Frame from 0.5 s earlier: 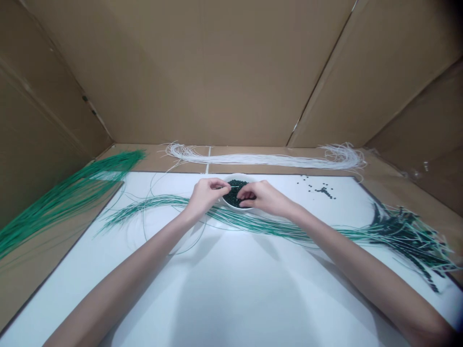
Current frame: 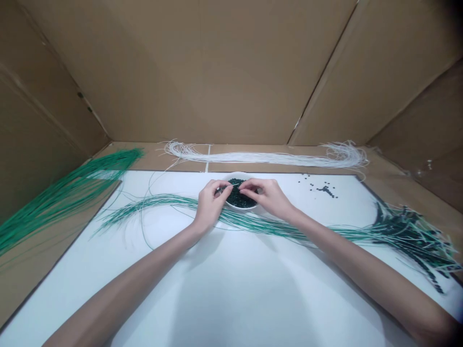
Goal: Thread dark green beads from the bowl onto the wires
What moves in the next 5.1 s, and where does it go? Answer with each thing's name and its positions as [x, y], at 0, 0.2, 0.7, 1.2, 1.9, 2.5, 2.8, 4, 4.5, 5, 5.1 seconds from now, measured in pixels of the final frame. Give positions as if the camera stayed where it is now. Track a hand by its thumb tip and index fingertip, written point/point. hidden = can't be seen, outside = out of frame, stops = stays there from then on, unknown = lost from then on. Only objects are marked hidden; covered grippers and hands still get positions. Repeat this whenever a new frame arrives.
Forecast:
left hand: [231, 187]/[232, 188] [231, 189]/[233, 188] [232, 195]/[236, 193] stops
right hand: [243, 191]/[239, 192] [244, 191]/[241, 189] [245, 193]/[243, 190] [244, 193]/[242, 191] [243, 193]/[239, 194] [239, 198]/[237, 194] [239, 196]/[239, 194] [239, 195]/[240, 194] [242, 201]/[239, 199] [242, 195]/[237, 197] [243, 194]/[237, 195]

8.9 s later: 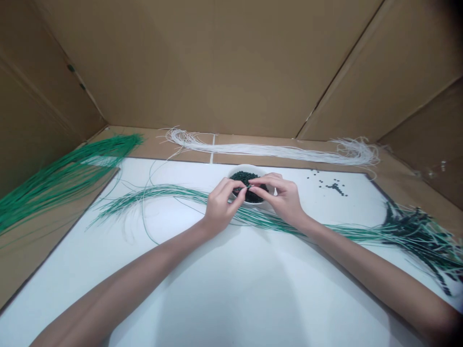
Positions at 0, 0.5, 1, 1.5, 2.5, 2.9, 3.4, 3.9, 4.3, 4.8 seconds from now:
thin green wire with dark beads: [247, 187] [246, 187] [246, 188] [248, 188] [248, 189] [249, 188] [256, 181] [250, 181] [249, 187] [248, 189]
left hand: [244, 192]/[245, 191] [244, 191]/[246, 190] [243, 191]/[245, 190] [244, 192]/[246, 191] [245, 193]/[248, 192] [246, 193]/[248, 190] [252, 187]/[253, 178] [233, 188]/[240, 184] [237, 190]/[242, 188] [235, 193]/[241, 191]
right hand: [252, 189]/[249, 186] [254, 188]/[249, 190] [250, 193]/[250, 190] [251, 192]/[252, 191] [251, 193]/[253, 192] [256, 190]/[254, 193] [265, 184]/[262, 187] [275, 182]/[270, 183] [275, 187]/[271, 189] [276, 189]/[272, 192]

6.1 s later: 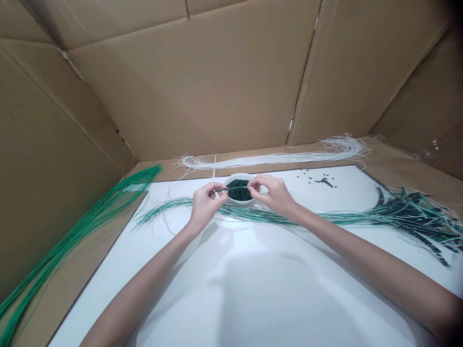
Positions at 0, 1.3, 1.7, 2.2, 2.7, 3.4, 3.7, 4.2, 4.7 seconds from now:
left hand: [227, 194]/[227, 190] [223, 194]/[229, 189] [225, 194]/[229, 190] [227, 193]/[228, 191] [225, 193]/[226, 192] [226, 196]/[233, 190] [227, 197]/[235, 191] [227, 197]/[235, 192] [242, 199]/[243, 187]

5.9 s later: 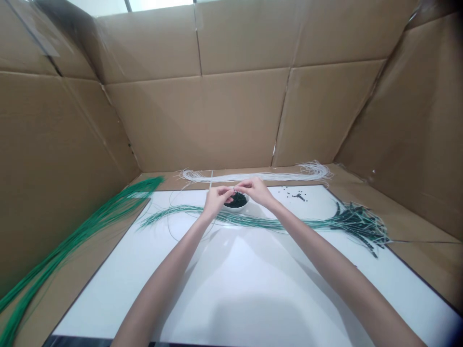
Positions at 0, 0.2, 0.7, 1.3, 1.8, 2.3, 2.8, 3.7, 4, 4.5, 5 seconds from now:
thin green wire with dark beads: [232, 192] [233, 190] [229, 189] [230, 196] [231, 195] [230, 194] [228, 198] [224, 201] [224, 203] [230, 196] [225, 190]
left hand: [236, 191]/[236, 192] [237, 191]/[237, 192] [232, 194]/[232, 193] [237, 186]/[237, 188] [234, 183]/[236, 188] [236, 186]/[236, 188] [235, 187]/[236, 188] [233, 187]/[234, 188] [235, 191]/[231, 182] [227, 203]/[227, 209] [217, 195]/[219, 197]
right hand: [237, 188]/[234, 191] [238, 187]/[235, 191] [241, 175]/[238, 178] [239, 179]/[236, 182] [242, 175]/[239, 178] [240, 176]/[237, 179] [234, 184]/[233, 186] [236, 190]/[229, 188] [236, 190]/[233, 190] [244, 182]/[245, 184] [248, 185]/[249, 184]

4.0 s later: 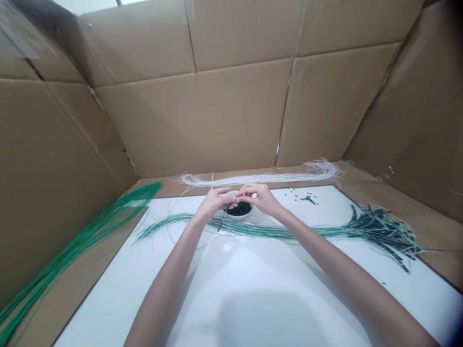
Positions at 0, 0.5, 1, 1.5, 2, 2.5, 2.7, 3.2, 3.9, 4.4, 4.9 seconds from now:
thin green wire with dark beads: [226, 212] [233, 203] [227, 196] [229, 202] [233, 204] [237, 206] [242, 206] [235, 206] [243, 207] stops
left hand: [237, 199]/[233, 187] [229, 213]/[229, 218] [218, 203]/[220, 204] [226, 201]/[225, 206] [233, 202]/[233, 208] [215, 201]/[215, 205] [200, 198]/[201, 201] [226, 211]/[229, 199] [241, 210]/[243, 203] [239, 211]/[240, 205] [240, 213]/[243, 208]
right hand: [238, 198]/[235, 197] [247, 187]/[248, 189] [252, 190]/[253, 188] [235, 202]/[232, 203] [234, 204]/[235, 209] [246, 210]/[250, 217] [251, 208]/[254, 216] [242, 209]/[244, 218] [246, 208]/[250, 215] [245, 211]/[251, 218] [245, 207]/[247, 216]

